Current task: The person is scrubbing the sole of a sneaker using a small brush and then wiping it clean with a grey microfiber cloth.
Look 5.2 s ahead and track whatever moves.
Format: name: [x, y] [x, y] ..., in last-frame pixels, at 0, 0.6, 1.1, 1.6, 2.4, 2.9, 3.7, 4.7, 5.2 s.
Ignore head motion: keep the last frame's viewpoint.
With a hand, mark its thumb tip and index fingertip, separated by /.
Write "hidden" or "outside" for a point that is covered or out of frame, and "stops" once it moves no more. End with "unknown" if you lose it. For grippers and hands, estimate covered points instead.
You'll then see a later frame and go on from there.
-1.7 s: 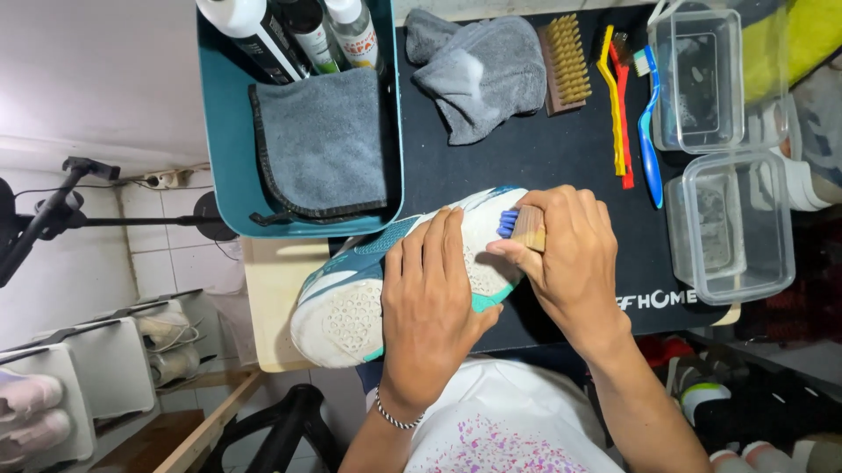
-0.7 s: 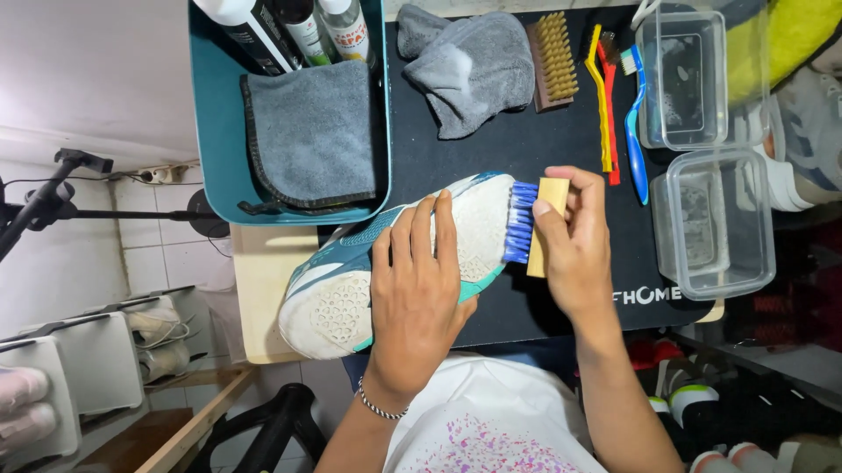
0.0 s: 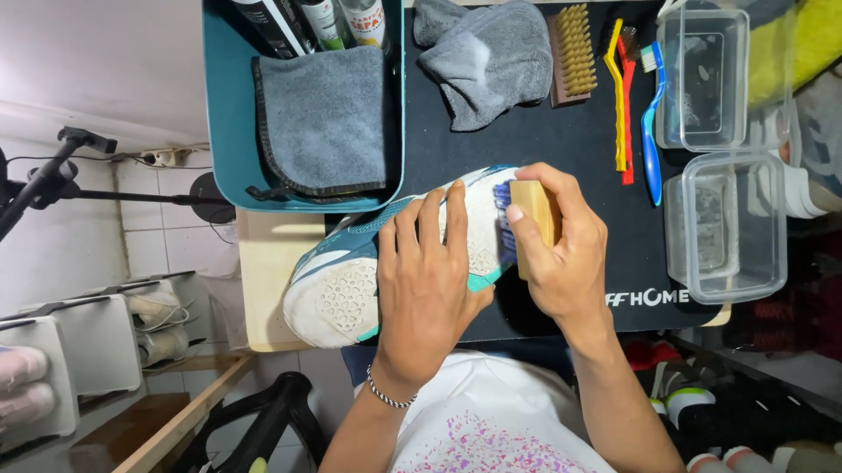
wooden brush with blue bristles: [526, 223] [526, 211] [533, 205] [520, 222] [506, 206] [514, 220] [507, 206] [476, 209] [472, 203]
left hand: [488, 284]/[458, 186] [493, 285]/[459, 187] [491, 281]/[459, 186] [492, 287]/[459, 187] [496, 286]/[460, 184] [495, 289]/[454, 190] [495, 285]/[456, 191] [462, 299]/[420, 206] [461, 295]/[417, 205]
right hand: [515, 209]/[520, 180] [518, 193]/[517, 161] [525, 187]/[523, 152] [504, 208]/[507, 171] [489, 193]/[489, 150] [498, 216]/[496, 171] [490, 200]/[486, 150] [453, 222]/[483, 184] [449, 211]/[482, 180]

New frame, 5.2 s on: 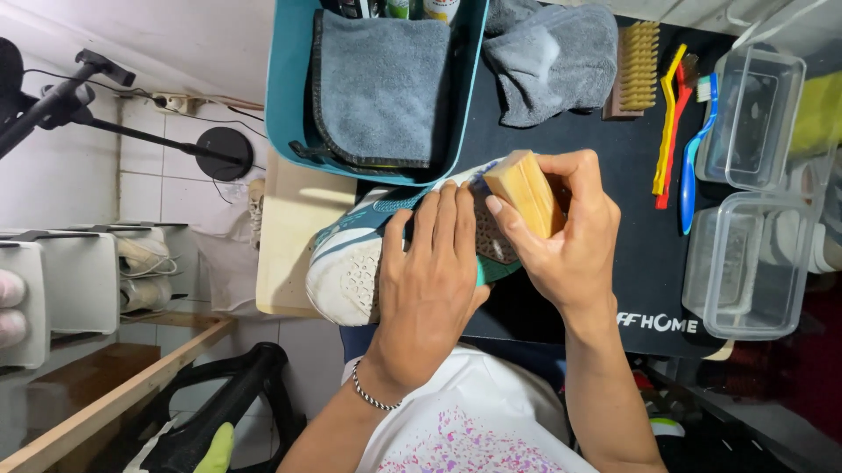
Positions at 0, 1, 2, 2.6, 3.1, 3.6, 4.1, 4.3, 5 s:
wooden brush with blue bristles: [520, 196] [548, 256] [572, 219] [565, 244] [591, 253] [578, 235] [545, 247] [539, 205] [538, 194]
left hand: [481, 288]/[463, 188] [488, 282]/[469, 184] [492, 278]/[472, 176] [495, 270]/[470, 176] [467, 297]/[483, 184] [466, 299]/[481, 192] [486, 300]/[481, 187] stops
right hand: [495, 199]/[533, 175] [530, 270]/[567, 244] [567, 201]/[597, 200] [562, 228]/[592, 229] [586, 242]/[619, 230] [569, 228]/[598, 214] [523, 249]/[562, 228] [515, 203]/[550, 183] [512, 194]/[552, 178]

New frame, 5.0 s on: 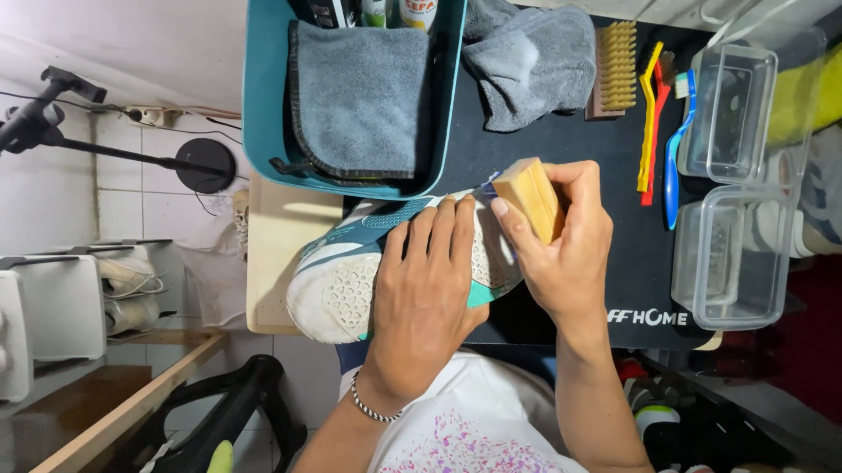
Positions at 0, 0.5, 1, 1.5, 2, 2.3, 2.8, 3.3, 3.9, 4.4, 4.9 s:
wooden brush with blue bristles: [525, 201] [539, 270] [532, 257] [520, 210] [541, 272] [527, 216] [559, 255] [539, 245] [554, 266] [550, 270] [556, 263]
left hand: [484, 306]/[467, 201] [483, 306]/[467, 199] [484, 306]/[469, 200] [483, 307]/[465, 205] [486, 303]/[471, 204] [483, 302]/[469, 203] [488, 300]/[469, 202] [485, 299]/[470, 196] [485, 301]/[470, 195] [479, 294]/[471, 186] [486, 301]/[471, 184]
right hand: [499, 202]/[538, 183] [519, 282]/[554, 254] [507, 267]/[545, 241] [492, 214]/[532, 195] [521, 281]/[559, 255] [500, 217]/[541, 198] [540, 260]/[579, 238] [517, 250]/[553, 226] [541, 261]/[575, 255] [529, 273]/[573, 259] [536, 268]/[577, 250]

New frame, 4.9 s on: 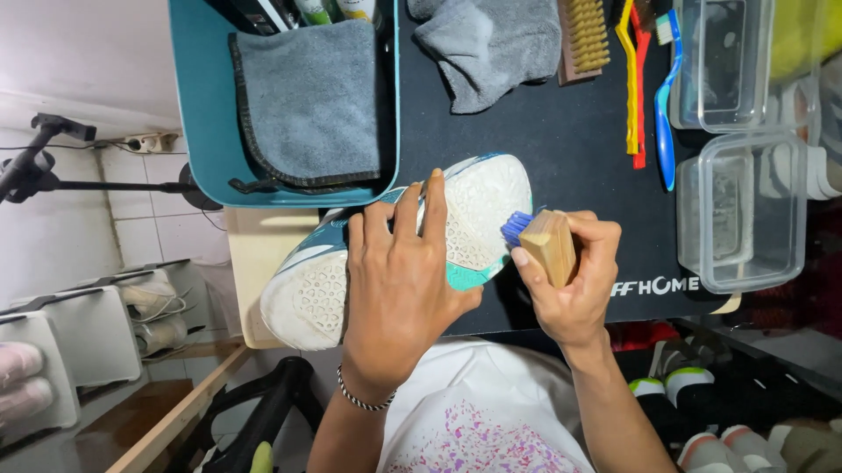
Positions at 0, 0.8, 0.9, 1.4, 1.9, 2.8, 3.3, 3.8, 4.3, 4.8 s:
wooden brush with blue bristles: [541, 244] [541, 238] [540, 258] [538, 275] [505, 192] [503, 219] [558, 207] [541, 226] [529, 262] [522, 211]
right hand: [520, 253]/[562, 227] [526, 246]/[568, 223] [523, 264]/[563, 241] [519, 286]/[559, 257] [475, 197]/[513, 168] [477, 227]/[519, 194] [559, 184]/[579, 174] [526, 214]/[562, 205] [512, 255]/[552, 244] [499, 209]/[538, 185]

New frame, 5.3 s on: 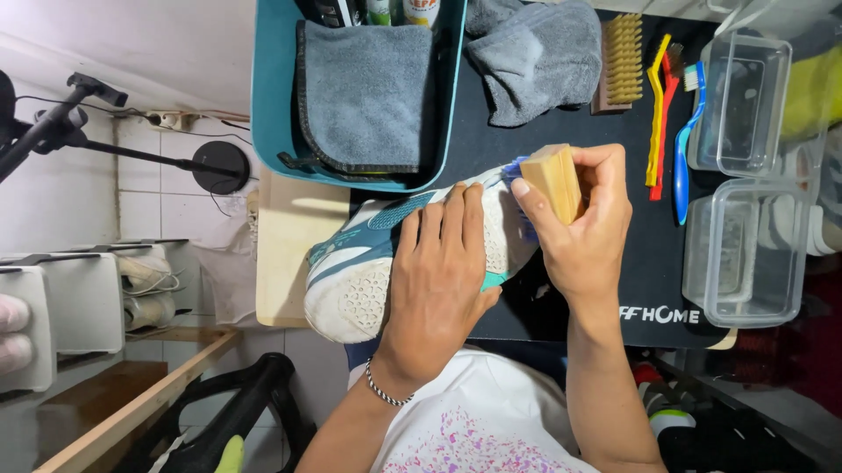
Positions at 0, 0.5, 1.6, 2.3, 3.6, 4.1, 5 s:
wooden brush with blue bristles: [546, 187] [557, 231] [580, 187] [546, 196] [577, 228] [646, 199] [651, 194]
left hand: [496, 289]/[472, 187] [494, 289]/[469, 193] [500, 301]/[478, 230] [475, 250]/[479, 216] [482, 293]/[468, 174] [487, 292]/[474, 191] [487, 295]/[476, 197]
right hand: [520, 181]/[562, 167] [531, 233]/[560, 202] [561, 198]/[573, 147] [524, 205]/[548, 152] [580, 237]/[624, 194] [679, 196]/[635, 164] [653, 231]/[634, 191]

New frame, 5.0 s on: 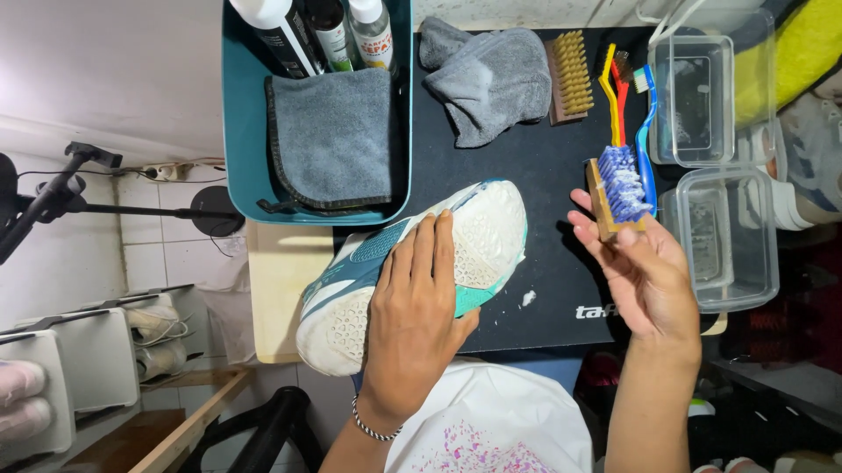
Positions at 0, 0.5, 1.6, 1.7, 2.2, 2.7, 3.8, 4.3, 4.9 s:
crumpled grey microfiber cloth: [487, 81] [487, 81] [475, 57] [473, 52] [577, 124] [484, 212] [496, 186] [524, 261] [529, 250]
left hand: [475, 308]/[447, 217] [467, 311]/[446, 221] [461, 321]/[444, 231] [462, 322]/[445, 232] [468, 319]/[447, 227] [465, 320]/[441, 219] [458, 301]/[436, 214] [463, 305]/[436, 213] [463, 284]/[432, 203]
right hand: [620, 229]/[602, 191] [603, 249]/[608, 241] [519, 57]/[516, 84] [503, 50]/[508, 82] [622, 127]/[607, 96] [541, 272]/[483, 240] [491, 218]/[467, 196] [525, 292]/[498, 282] [513, 268]/[519, 255]

